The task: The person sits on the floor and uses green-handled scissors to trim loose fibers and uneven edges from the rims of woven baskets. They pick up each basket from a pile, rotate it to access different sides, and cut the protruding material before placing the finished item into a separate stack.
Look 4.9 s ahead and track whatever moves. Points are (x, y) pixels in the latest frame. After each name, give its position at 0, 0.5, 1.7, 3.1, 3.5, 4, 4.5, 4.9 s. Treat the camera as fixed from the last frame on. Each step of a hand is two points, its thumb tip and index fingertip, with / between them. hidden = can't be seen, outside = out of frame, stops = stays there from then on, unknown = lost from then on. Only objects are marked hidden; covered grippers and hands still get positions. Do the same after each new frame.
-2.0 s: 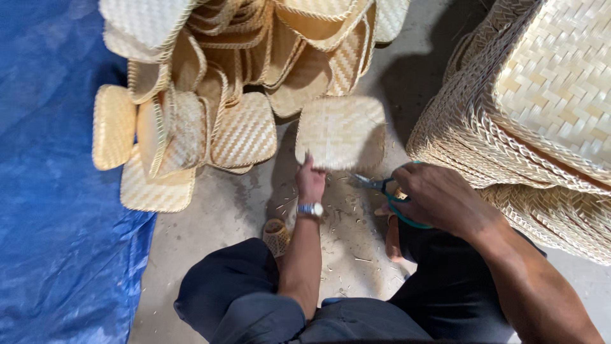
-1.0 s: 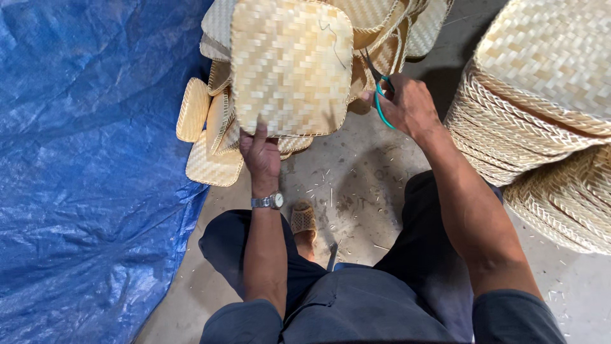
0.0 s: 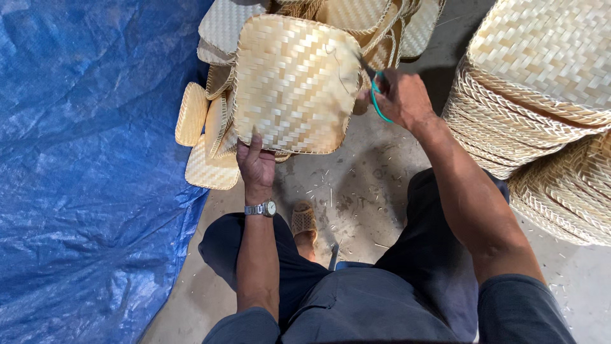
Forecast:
green-handled scissors: (373, 81) (374, 66) (371, 78) (370, 81) (358, 88) (364, 77) (353, 56) (351, 61)
square woven basket: (296, 84) (306, 86) (300, 81) (242, 80) (242, 80) (249, 78) (249, 74) (239, 73)
left hand: (259, 136)/(249, 118) (269, 142)/(256, 123) (286, 140)/(283, 140) (192, 109)/(196, 98) (192, 111)/(195, 99) (196, 109)/(192, 96) (197, 104)/(195, 90) (189, 109)/(181, 96)
right hand: (358, 98)/(379, 94) (355, 79)/(363, 74) (356, 77)/(353, 87) (357, 85)/(372, 96) (342, 92)/(361, 99) (351, 85)/(358, 86) (331, 75)/(351, 71) (332, 70)/(347, 79)

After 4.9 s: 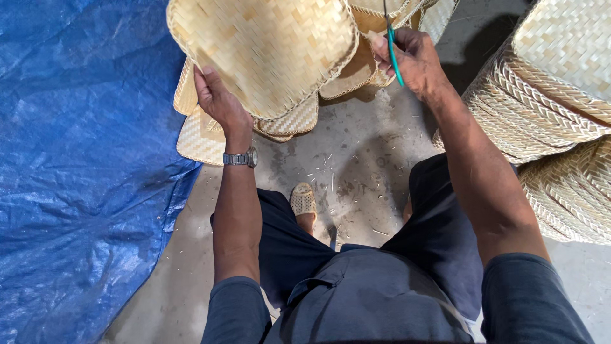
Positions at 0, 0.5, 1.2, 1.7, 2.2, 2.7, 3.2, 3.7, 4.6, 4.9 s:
green-handled scissors: (390, 36) (356, 75) (378, 46) (437, 57) outside outside outside outside (397, 152) (395, 153)
square woven basket: (263, 38) (232, 35) (289, 58) (351, 58) outside outside outside hidden hidden hidden
left hand: (206, 70)/(197, 56) (185, 76)/(166, 57) (227, 68)/(228, 55) (261, 65)/(276, 55) (271, 61)/(285, 62) (276, 70)/(285, 77) (283, 83)/(287, 89) (263, 101)/(265, 108) (265, 121)/(230, 95) (219, 95)/(188, 83)
right hand: (371, 43)/(380, 57) (352, 96)/(377, 75) (380, 49)/(390, 49) (441, 63)/(454, 66) outside outside outside (577, 142)/(607, 145) (391, 165)/(401, 147) (390, 166)/(401, 149)

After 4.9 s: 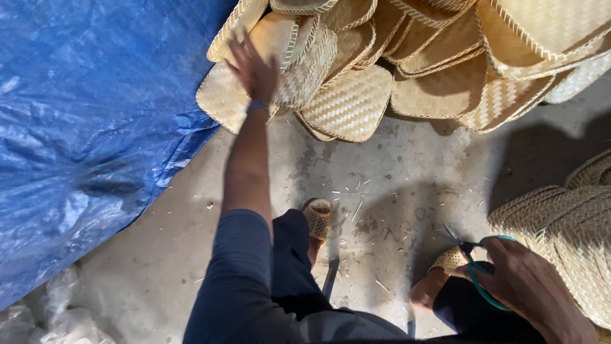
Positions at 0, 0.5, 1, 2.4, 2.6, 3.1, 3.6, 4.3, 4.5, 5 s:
green-handled scissors: (473, 256) (464, 244) (520, 202) (574, 246) (536, 234) (537, 212) (573, 224) (559, 226) (525, 227) (539, 201)
square woven basket: (236, 26) (253, 75) (379, 103) (400, 109) (409, 86) (506, 140) (515, 148) (395, 103) (398, 95) (479, 108)
left hand: (275, 54)/(241, 26) (265, 121)/(265, 115) (331, 166)/(334, 167) (264, 97)/(273, 77) (265, 102)/(274, 85) (325, 141)/(336, 119) (336, 140)/(330, 94) (290, 111)/(290, 80) (299, 111)/(295, 81) (369, 155)/(371, 116)
right hand: (459, 271)/(483, 253) (451, 262)/(473, 243) (493, 206)/(494, 196) (572, 248)/(525, 223) (528, 229)/(498, 207) (511, 197)/(506, 195) (546, 212)/(544, 209) (539, 215)/(533, 214) (495, 219)/(498, 223) (537, 201)/(543, 208)

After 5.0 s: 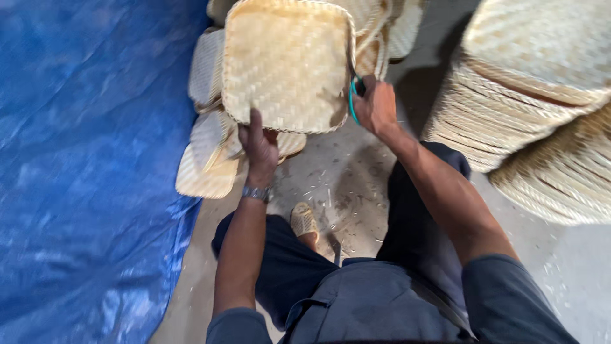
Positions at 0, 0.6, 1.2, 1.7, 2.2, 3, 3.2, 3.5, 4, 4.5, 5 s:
green-handled scissors: (354, 88) outside outside hidden hidden (397, 151) (394, 151) (388, 152) (388, 154) (395, 154) (355, 95)
square woven basket: (287, 65) outside outside outside stops
square woven basket: (207, 139) (207, 139) (207, 139) (207, 139) (207, 139) (209, 138) (208, 139) (222, 151) (270, 133) (270, 96) (272, 87)
left hand: (254, 113)/(249, 99) (250, 110)/(264, 107) (251, 112)/(261, 111) (249, 110)/(255, 107) (206, 155)/(207, 153) (204, 157)/(222, 165) (207, 151)/(220, 155) (229, 164)/(233, 164) (275, 137)/(243, 122) (260, 91)/(261, 91) (327, 136)/(326, 119)
right hand: (351, 88)/(361, 90) outside outside outside unknown

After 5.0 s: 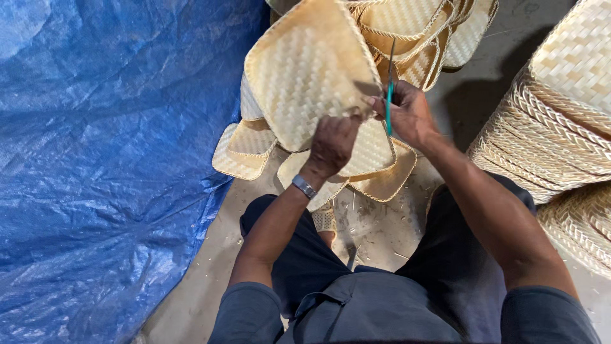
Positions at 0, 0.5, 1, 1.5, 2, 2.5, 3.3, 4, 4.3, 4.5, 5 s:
green-handled scissors: (390, 94) (420, 76) (408, 83) (400, 85) (414, 79) outside outside outside outside (512, 147) (424, 142)
square woven basket: (310, 75) (343, 121) (284, 62) (293, 64) (338, 73) (530, 67) outside outside hidden hidden hidden
left hand: (355, 129)/(356, 113) (282, 95)/(282, 84) (236, 90)/(239, 80) (245, 92)/(250, 85) (277, 89)/(285, 80) (299, 84)/(313, 86) (279, 100)/(279, 99) (259, 149)/(262, 148) (271, 199)/(272, 199) (285, 213)/(285, 215) (307, 204)/(303, 212)
right hand: (373, 99)/(380, 93) (401, 81)/(409, 83) (391, 89)/(407, 94) (383, 91)/(400, 96) (415, 85)/(427, 84) outside outside outside outside (493, 147)/(519, 139) (414, 157)/(436, 145)

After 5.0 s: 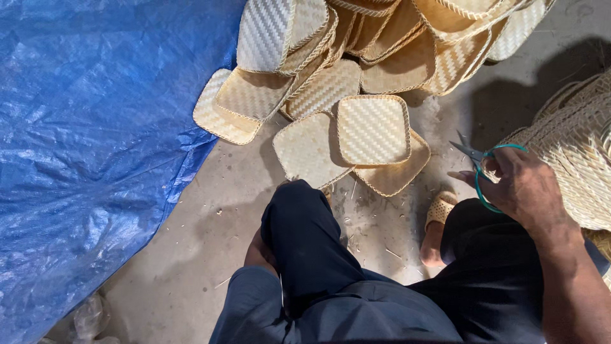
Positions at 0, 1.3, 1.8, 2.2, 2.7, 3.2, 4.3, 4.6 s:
green-handled scissors: (480, 162) (526, 81) (585, 81) (539, 85) (489, 99) (481, 105) (483, 97) (516, 91)
square woven basket: (309, 151) (403, 7) (433, 41) (391, 71) outside (339, 8) (353, 12) (387, 42)
left hand: (302, 182)/(296, 189) (342, 93)/(343, 86) (307, 61)/(346, 46) (317, 68)/(315, 45) (268, 50)/(258, 29) (280, 56)/(274, 33) (297, 70)/(291, 53) (353, 105)/(309, 64)
right hand: (462, 177)/(493, 169) (517, 65)/(491, 71) (559, 64)/(549, 57) (504, 73)/(501, 78) (468, 90)/(471, 90) (464, 102)/(450, 109) (459, 93)/(448, 94) (488, 83)/(481, 95)

